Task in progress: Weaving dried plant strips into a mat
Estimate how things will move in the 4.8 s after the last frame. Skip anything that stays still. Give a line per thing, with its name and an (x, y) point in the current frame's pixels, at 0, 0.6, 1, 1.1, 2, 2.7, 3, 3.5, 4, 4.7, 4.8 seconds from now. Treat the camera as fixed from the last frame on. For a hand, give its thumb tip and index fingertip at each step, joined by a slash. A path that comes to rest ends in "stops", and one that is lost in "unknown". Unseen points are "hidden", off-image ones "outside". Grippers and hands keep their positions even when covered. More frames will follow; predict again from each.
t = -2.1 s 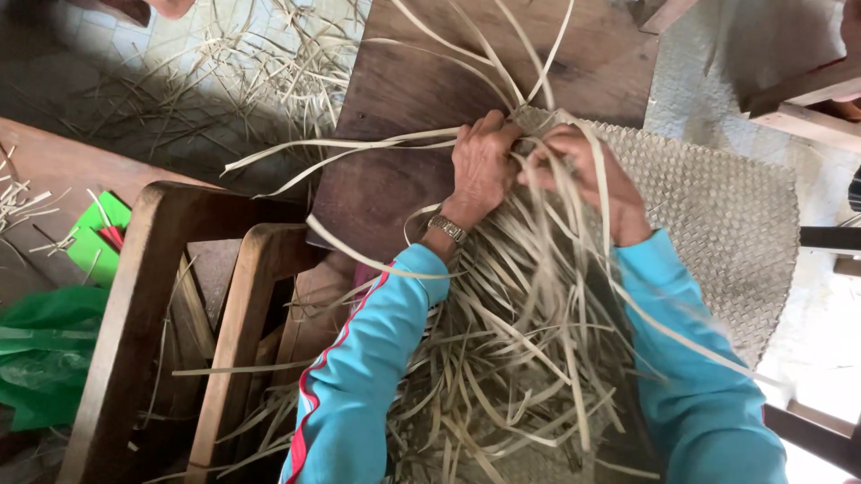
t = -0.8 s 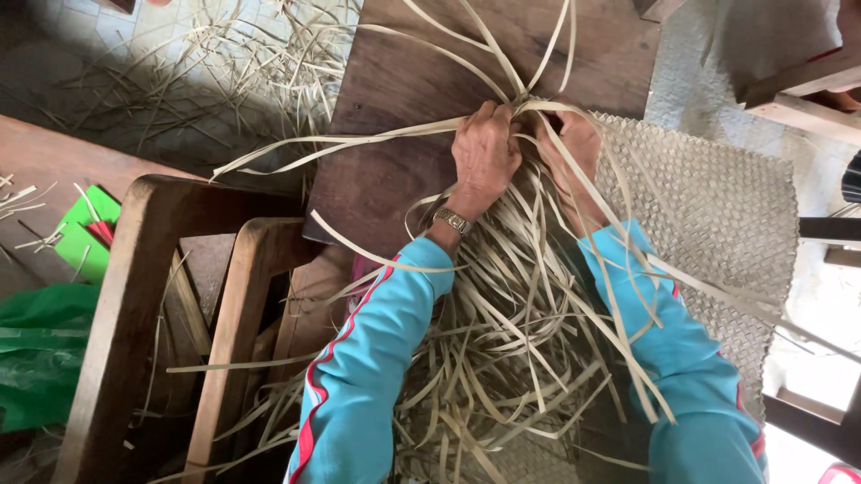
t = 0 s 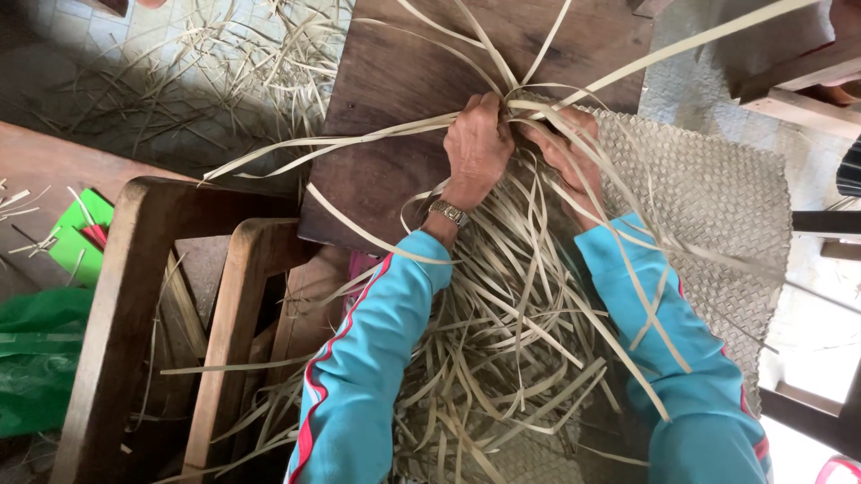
left hand: (501, 128)/(497, 116) (502, 125)/(497, 111) (495, 121)/(497, 109) (496, 120)/(496, 109) (483, 149)/(478, 123) (451, 196)/(456, 148) (423, 219)/(431, 195) (339, 239)/(318, 200) (480, 146)/(462, 142) (480, 141)/(482, 141) (479, 142)/(480, 137)
right hand: (528, 137)/(530, 120) (537, 137)/(526, 111) (531, 130)/(532, 130) (516, 137)/(510, 133) (513, 151)/(508, 155) (503, 161)/(499, 151) (511, 153)/(492, 147) (516, 164)/(493, 139) (506, 170)/(500, 149) (527, 133)/(536, 128) (530, 143)/(532, 130)

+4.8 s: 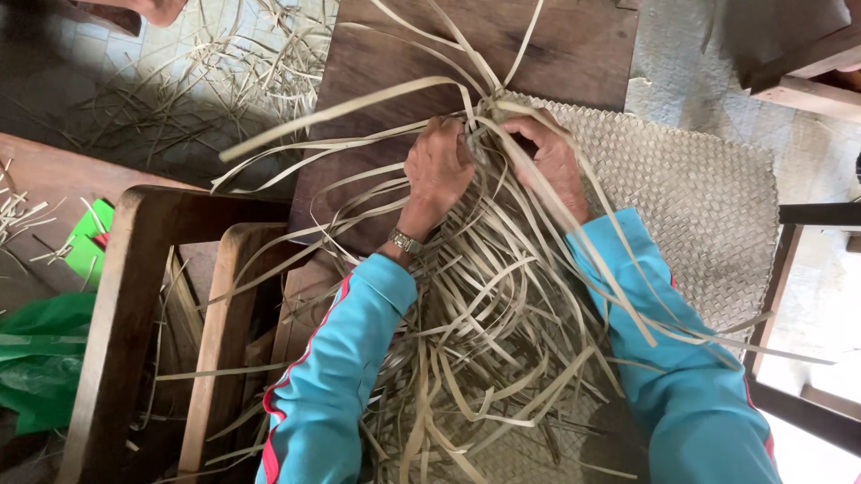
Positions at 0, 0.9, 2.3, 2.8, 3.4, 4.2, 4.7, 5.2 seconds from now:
left hand: (458, 142)/(459, 137) (458, 138)/(461, 141) (466, 139)/(466, 137) (473, 153)/(463, 142) (476, 147)/(465, 143) (478, 130)/(468, 140) (478, 136)/(474, 134) (493, 144)/(488, 127)
right hand: (503, 141)/(503, 128) (474, 146)/(475, 142) (485, 143)/(483, 143) (469, 124)/(477, 127) (492, 110)/(489, 101) (474, 160)/(487, 151) (499, 152)/(517, 154) (491, 124)/(484, 128)

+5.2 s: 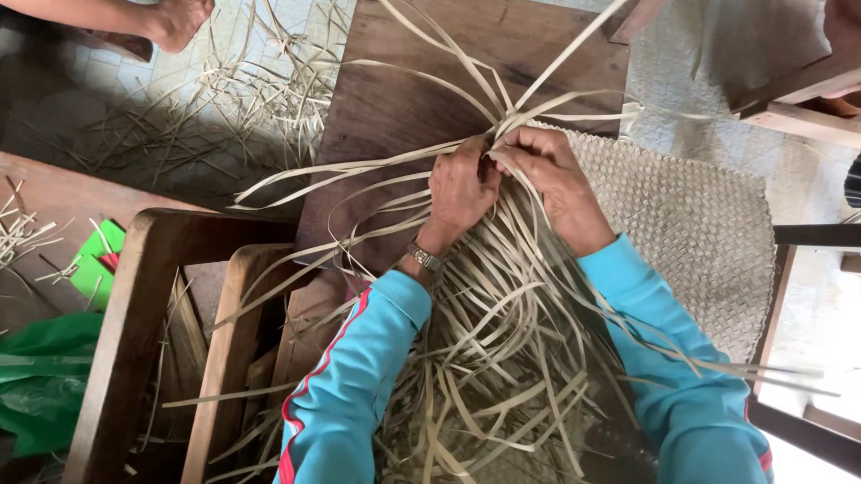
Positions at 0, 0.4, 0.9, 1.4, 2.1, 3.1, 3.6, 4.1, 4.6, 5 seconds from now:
left hand: (493, 168)/(488, 152) (491, 148)/(487, 157) (478, 147)/(487, 154) (486, 144)/(487, 146) (487, 151)/(494, 146) (488, 149)/(493, 140) (498, 150)/(497, 136) (497, 142)/(495, 133) (499, 145)/(494, 143) (507, 130)/(491, 148)
right hand: (493, 152)/(486, 155) (510, 160)/(501, 134) (494, 155)/(491, 141) (506, 164)/(510, 164) (508, 140)/(502, 144) (518, 154)/(513, 146) (528, 194)/(503, 192) (520, 141)/(512, 122) (512, 148)/(512, 132) (560, 212)/(553, 199)

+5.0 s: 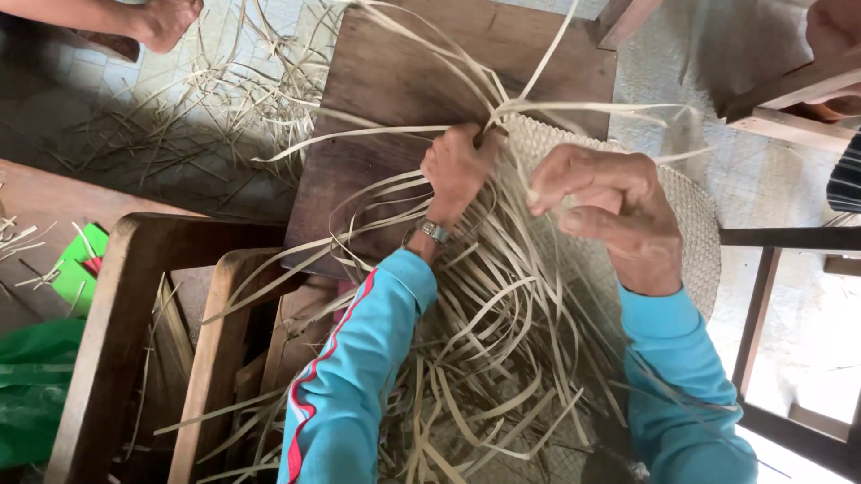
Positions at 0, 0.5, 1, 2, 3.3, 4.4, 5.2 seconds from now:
left hand: (496, 136)/(481, 154) (486, 152)/(476, 153) (472, 154)/(461, 149) (471, 151)/(478, 152) (480, 165)/(475, 156) (483, 147)/(486, 143) (486, 147)/(484, 145)
right hand: (546, 220)/(540, 207) (520, 153)/(511, 141) (512, 157)/(505, 144) (488, 158)/(483, 151) (493, 150)/(498, 139) (497, 166)/(509, 159) (493, 161)/(508, 165)

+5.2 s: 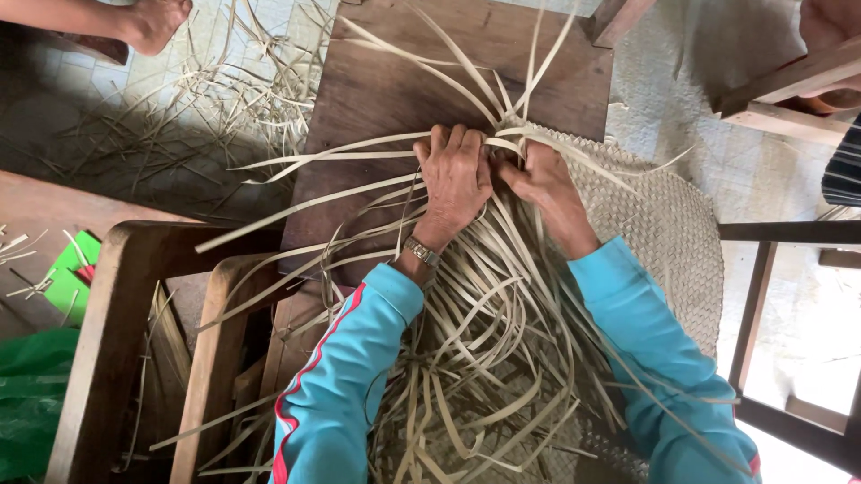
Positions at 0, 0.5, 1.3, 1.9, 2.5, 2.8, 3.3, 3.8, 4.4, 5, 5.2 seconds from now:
left hand: (484, 149)/(481, 147) (484, 155)/(479, 147) (484, 145)/(479, 145) (495, 153)/(488, 147) (492, 145)/(489, 144) (497, 147)/(488, 141) (495, 161)/(490, 144) (491, 145)/(490, 139) (490, 148)/(491, 136) (513, 113)/(481, 138) (502, 128)/(468, 117)
right hand: (491, 163)/(506, 167) (500, 136)/(503, 122) (510, 161)/(522, 165) (505, 150)/(505, 133) (520, 138)/(517, 136) (545, 141)/(525, 153) (754, 93)/(626, 153) (491, 135)/(504, 117) (507, 152)/(503, 116) (536, 164)/(534, 99) (517, 166)/(519, 117)

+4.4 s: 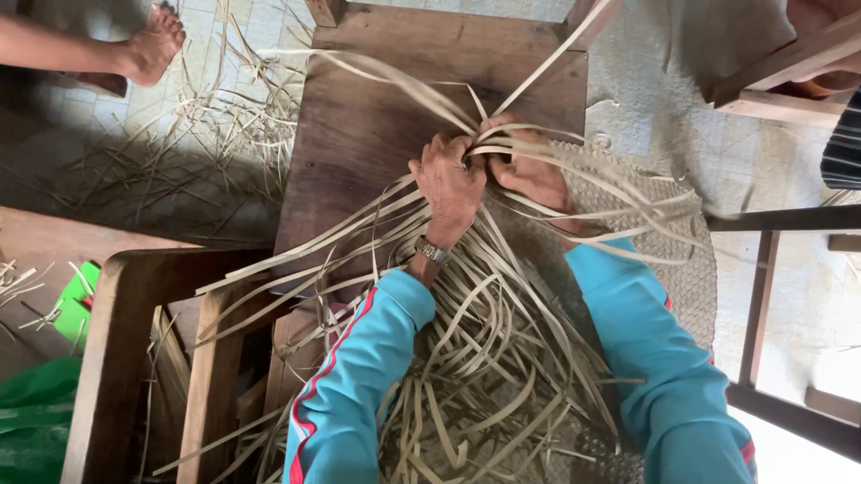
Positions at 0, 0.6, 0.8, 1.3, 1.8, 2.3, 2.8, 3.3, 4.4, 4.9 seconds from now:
left hand: (472, 158)/(472, 146) (489, 123)/(461, 149) (481, 138)/(449, 129) (453, 154)/(448, 160) (468, 145)/(451, 148) (462, 131)/(455, 137) (453, 128)/(456, 132) (459, 125)/(457, 126) (454, 120)/(449, 126) (451, 123)/(454, 125)
right hand: (487, 162)/(479, 127) (511, 173)/(505, 109) (497, 174)/(495, 127) (489, 166)/(483, 143) (489, 166)/(485, 146) (490, 164)/(482, 153) (492, 161)/(482, 152) (469, 148)/(466, 129) (472, 142)/(469, 142) (464, 138)/(461, 131)

